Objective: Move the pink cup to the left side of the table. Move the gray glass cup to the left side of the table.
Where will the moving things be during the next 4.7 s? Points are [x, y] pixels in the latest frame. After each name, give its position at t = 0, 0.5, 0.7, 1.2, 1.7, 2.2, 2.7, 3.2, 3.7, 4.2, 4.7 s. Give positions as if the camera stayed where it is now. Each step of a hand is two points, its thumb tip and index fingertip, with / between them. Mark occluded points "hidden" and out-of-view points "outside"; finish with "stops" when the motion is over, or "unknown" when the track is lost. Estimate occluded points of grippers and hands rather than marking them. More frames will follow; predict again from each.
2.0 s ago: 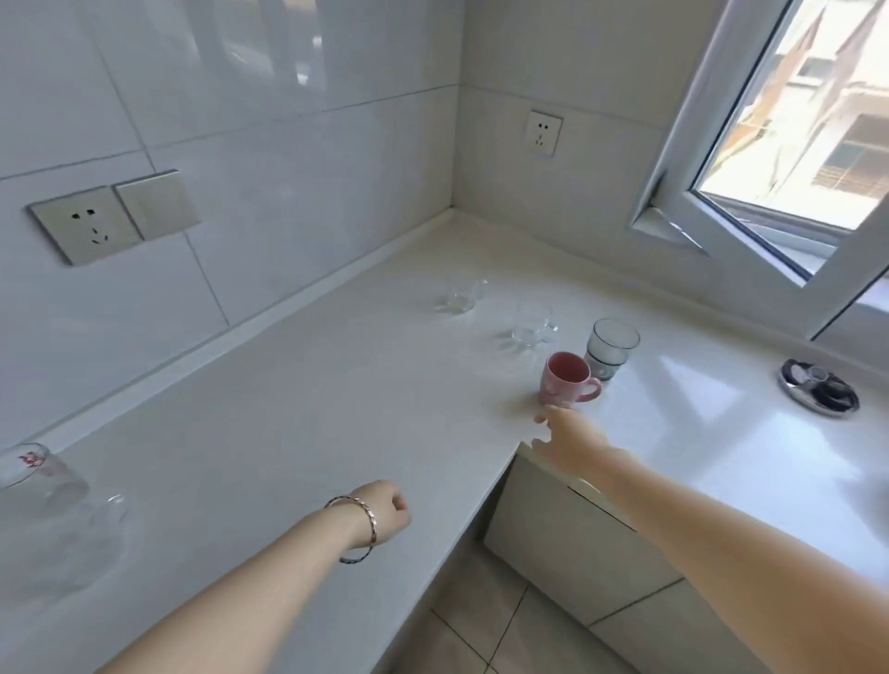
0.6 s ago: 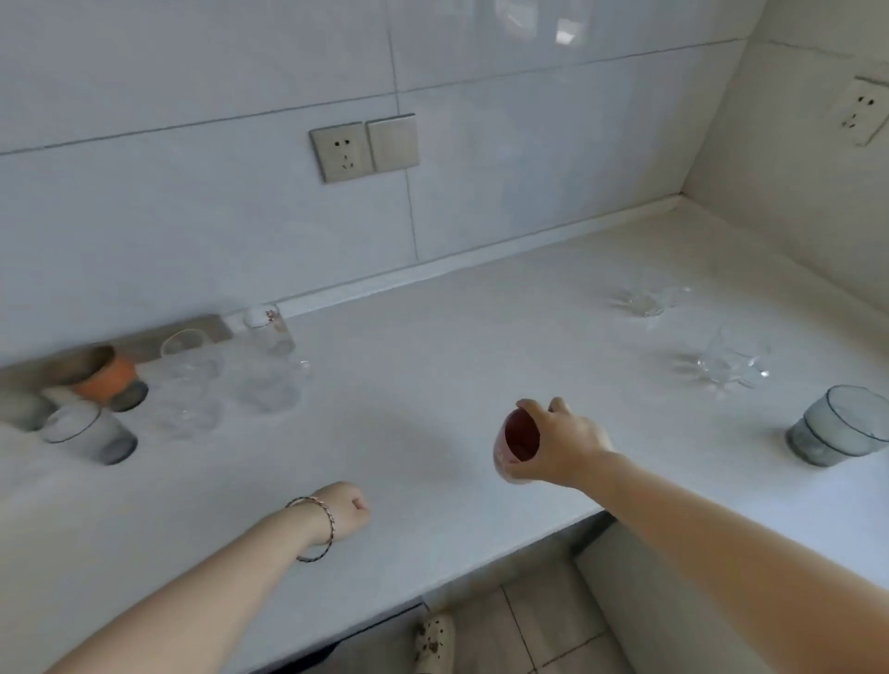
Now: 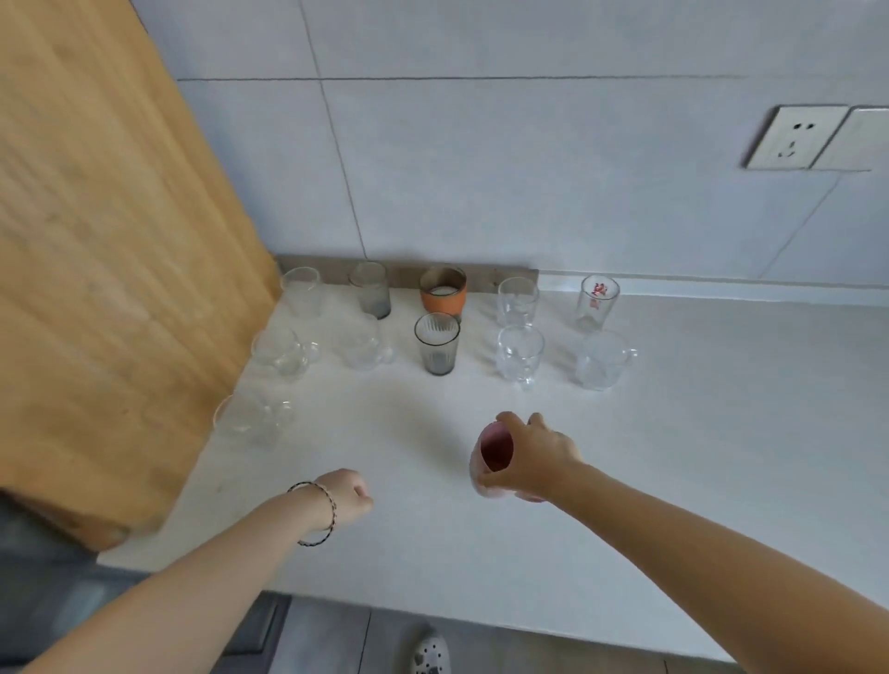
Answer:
pink mug: [493, 457] [344, 393] [340, 391] [340, 402] stops
wide gray glass: outside outside outside outside outside outside outside outside [688, 460] [444, 412] [430, 411]
left hand: [364, 499]/[367, 504] [276, 474]/[273, 477] [283, 471]/[285, 476] [396, 455]/[389, 450] [718, 495]/[722, 502] outside outside outside [545, 493]/[556, 499] [400, 488]/[403, 494] [422, 481]/[424, 485]
right hand: [481, 474]/[495, 418] [319, 408]/[356, 376] [307, 401]/[353, 372] [516, 445]/[526, 441] outside outside outside outside [693, 480]/[694, 400] [434, 430]/[452, 366] [485, 448]/[487, 408]

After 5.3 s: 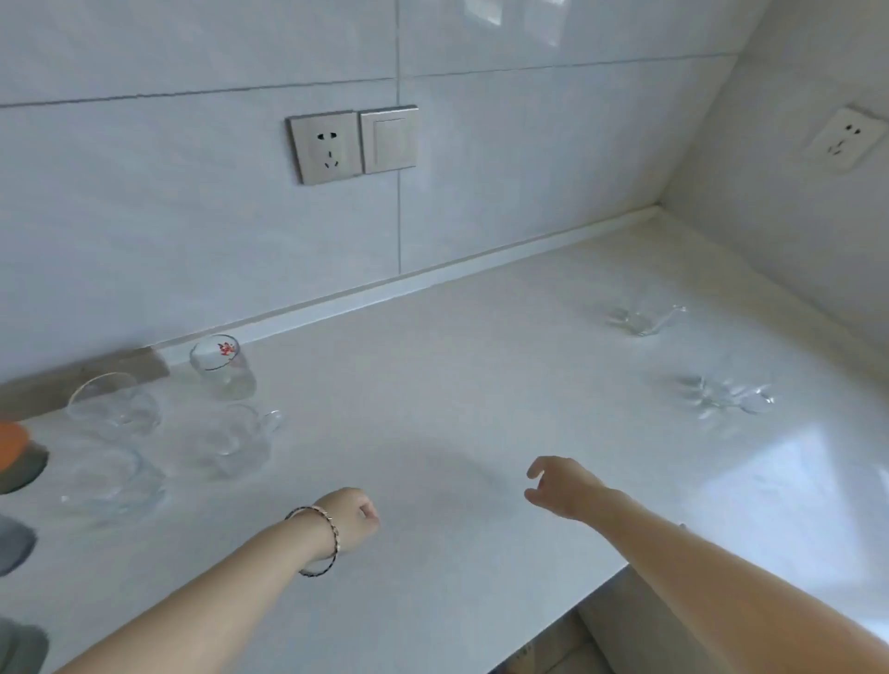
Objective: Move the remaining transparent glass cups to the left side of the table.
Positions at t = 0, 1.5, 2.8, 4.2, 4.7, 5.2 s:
clear glass mug: [728, 389] [479, 427] [168, 556] stops
faceted clear glass mug: [647, 311] [647, 311] [647, 311] [613, 326] [420, 446] [282, 504]
left hand: [373, 514]/[377, 522] [400, 509]/[409, 514] [275, 584]/[275, 588] [489, 432]/[496, 433] [306, 596]/[314, 599] outside
right hand: [527, 491]/[527, 478] [479, 451]/[470, 394] [390, 496]/[386, 476] [612, 333]/[608, 300] [423, 471]/[395, 417] [293, 528]/[255, 475]

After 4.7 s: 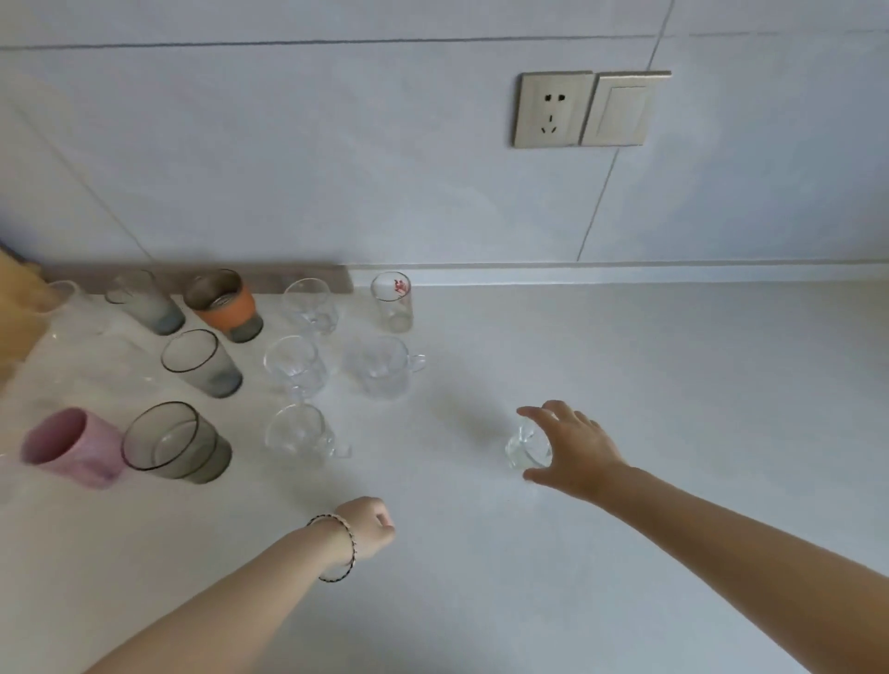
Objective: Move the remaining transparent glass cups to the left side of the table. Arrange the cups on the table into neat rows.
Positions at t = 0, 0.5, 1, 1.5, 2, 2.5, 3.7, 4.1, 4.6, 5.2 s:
faceted clear glass mug: [529, 443] [412, 432] [410, 438] [419, 447] stops
clear glass mug: [67, 308] [67, 308] [67, 308] [67, 308] [48, 301] [77, 298] [68, 303] stops
glass with orange sleeve: [224, 306] [224, 306] [224, 306] [224, 306] [224, 306] [224, 306] [212, 297] [203, 296] [204, 287] [213, 295]
clear glass mug: [311, 306] [311, 306] [311, 306] [311, 306] [311, 306] [311, 306] [311, 306] [311, 306] [311, 306] [278, 301]
left hand: [385, 524]/[390, 530] [234, 559]/[236, 563] [228, 524]/[241, 528] [3, 364]/[25, 371] [45, 311]/[15, 295] [76, 307]/[66, 282] [139, 300]/[134, 272] [143, 296]/[140, 262] [201, 296]/[197, 250] [209, 303]/[208, 258]
right hand: [524, 469]/[515, 404] [393, 463]/[378, 404] [393, 453]/[386, 416] [173, 370]/[181, 357] [96, 307]/[117, 255] [100, 312]/[143, 271] [177, 308]/[228, 263] [167, 303]/[221, 270] [277, 294]/[317, 257] [255, 310]/[300, 286]

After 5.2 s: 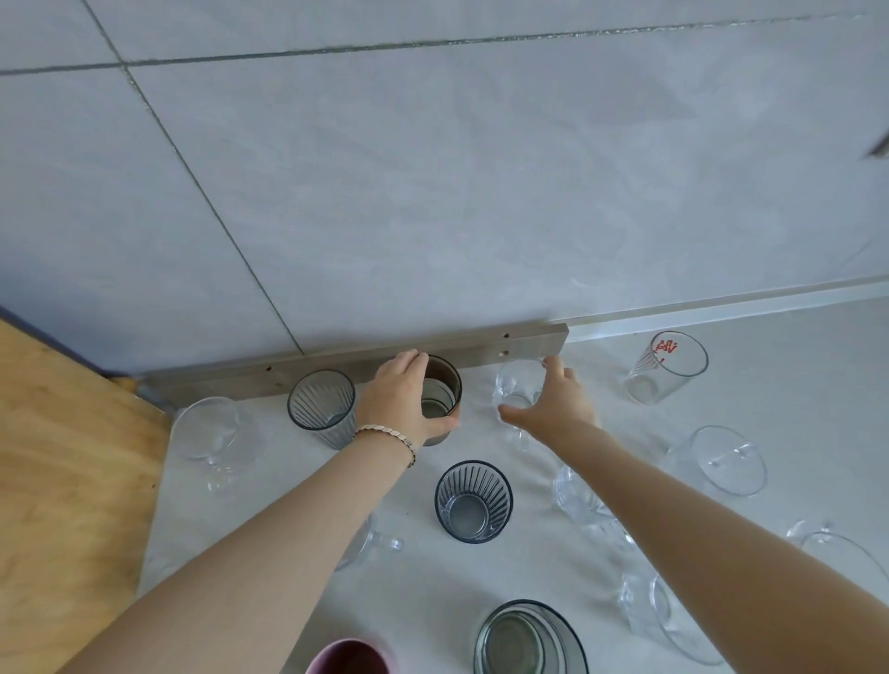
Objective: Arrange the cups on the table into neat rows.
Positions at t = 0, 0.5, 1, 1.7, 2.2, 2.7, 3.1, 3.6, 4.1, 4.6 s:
glass with red print: [665, 367] [665, 367] [655, 367] [593, 374] stops
clear glass mug: [185, 605] [185, 605] [185, 605] [185, 605] [192, 591] [198, 576] [192, 566] stops
clear glass mug: [356, 542] [356, 542] [356, 542] [356, 542] [356, 542] [337, 531] [329, 528] [317, 531] [329, 537] [329, 537]
left hand: [458, 413]/[425, 345] [475, 403]/[438, 335] [528, 399]/[505, 348] [537, 401]/[510, 350] [240, 568]/[228, 531] [214, 614]/[189, 528] [228, 587]/[164, 532] [242, 566]/[166, 545] [213, 500]/[135, 495] [228, 452]/[193, 420]
right hand: [501, 408]/[540, 363] [510, 403]/[552, 341] [660, 387]/[665, 327] [608, 410]/[620, 338] [381, 566]/[368, 509] [293, 580]/[349, 482] [297, 577]/[344, 483] [285, 574]/[343, 484] [266, 495]/[339, 405] [307, 440]/[341, 379]

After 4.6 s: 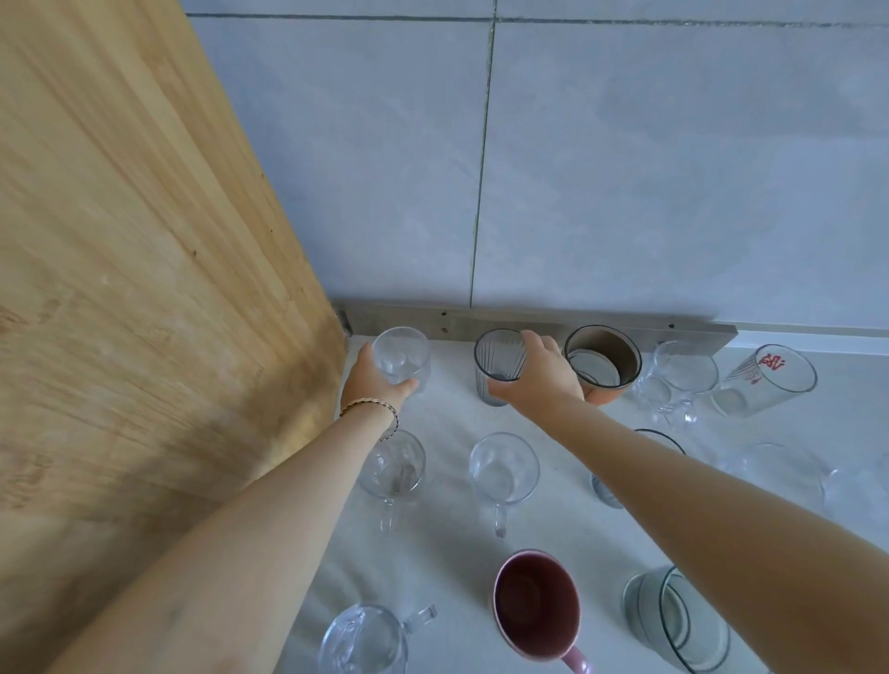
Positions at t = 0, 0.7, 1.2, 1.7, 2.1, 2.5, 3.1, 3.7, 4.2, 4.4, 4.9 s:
striped dark-rimmed tumbler: [636, 466] [636, 466] [612, 484] [611, 485] [619, 479] [615, 478] [601, 480] stops
clear glass mug: [772, 475] [772, 475] [772, 475] [772, 475] [762, 491] [715, 489] [735, 496] [716, 488] [711, 487] [710, 485] [700, 487]
clear glass mug: [858, 493] [858, 493] [858, 493] [858, 493] [858, 493] [858, 493] [858, 493] [830, 485] [793, 487] [788, 486] [803, 499]
left hand: [414, 378]/[383, 345] [532, 515]/[484, 422] [531, 503]/[486, 425] [592, 513]/[543, 399] [647, 499]/[597, 422] [644, 498]/[592, 425] [744, 498]/[694, 414] [750, 524]/[696, 444] [745, 526]/[694, 438] [745, 527]/[695, 441] [767, 505]/[719, 433]
right hand: [493, 381]/[523, 335] [558, 469]/[559, 445] [597, 514]/[635, 446] [660, 522]/[692, 434] [769, 521]/[787, 450] [703, 517]/[728, 454] [855, 486]/[884, 435] [825, 509]/[877, 462] [800, 526]/[807, 450] [782, 519]/[807, 457] [812, 532]/[828, 474]

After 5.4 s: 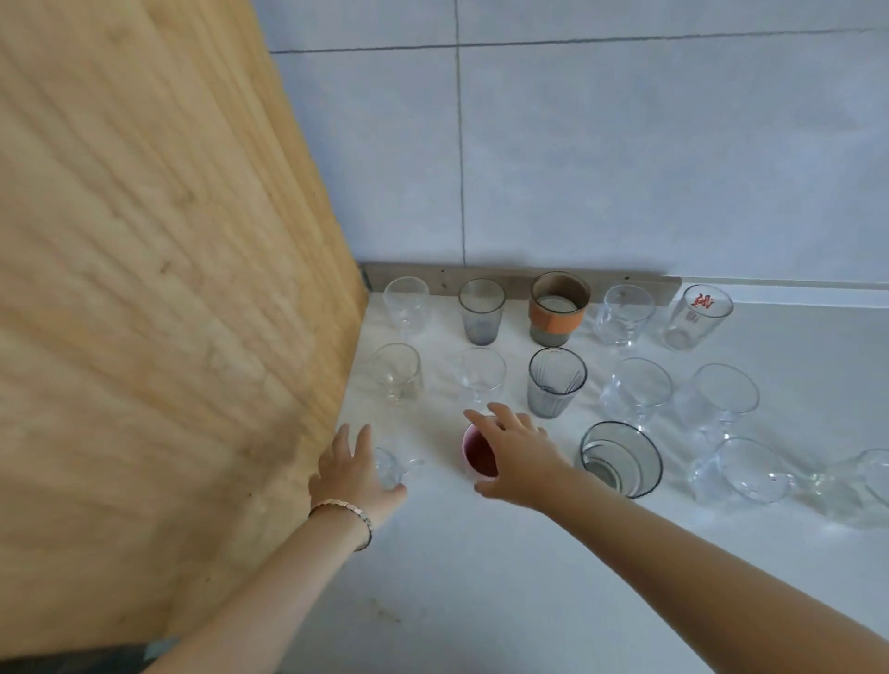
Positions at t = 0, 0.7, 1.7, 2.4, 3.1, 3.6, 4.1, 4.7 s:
pink mug: [482, 450] [478, 493] [466, 467] stops
wide gray glass: [618, 461] [618, 461] [618, 461] [571, 480] [565, 472] [563, 472] [540, 470] [540, 470]
clear glass mug: [739, 472] [739, 472] [739, 472] [739, 472] [726, 476] [642, 492] [654, 488] [652, 488]
faceted clear glass mug: [856, 488] [856, 488] [856, 488] [856, 488] [856, 488] [856, 488] [856, 488] [805, 515]
left hand: [406, 477]/[368, 421] [400, 492]/[384, 425] [415, 470]/[395, 401] [597, 521]/[563, 424] [595, 507]/[562, 422] [594, 508]/[563, 423] [671, 516]/[638, 427] [683, 509]/[652, 448]
right hand: [474, 482]/[465, 410] [452, 522]/[492, 444] [466, 466]/[525, 413] [616, 526]/[599, 466] [721, 507]/[751, 438] [621, 515]/[665, 454] [752, 516]/[771, 459] [844, 562]/[848, 483]

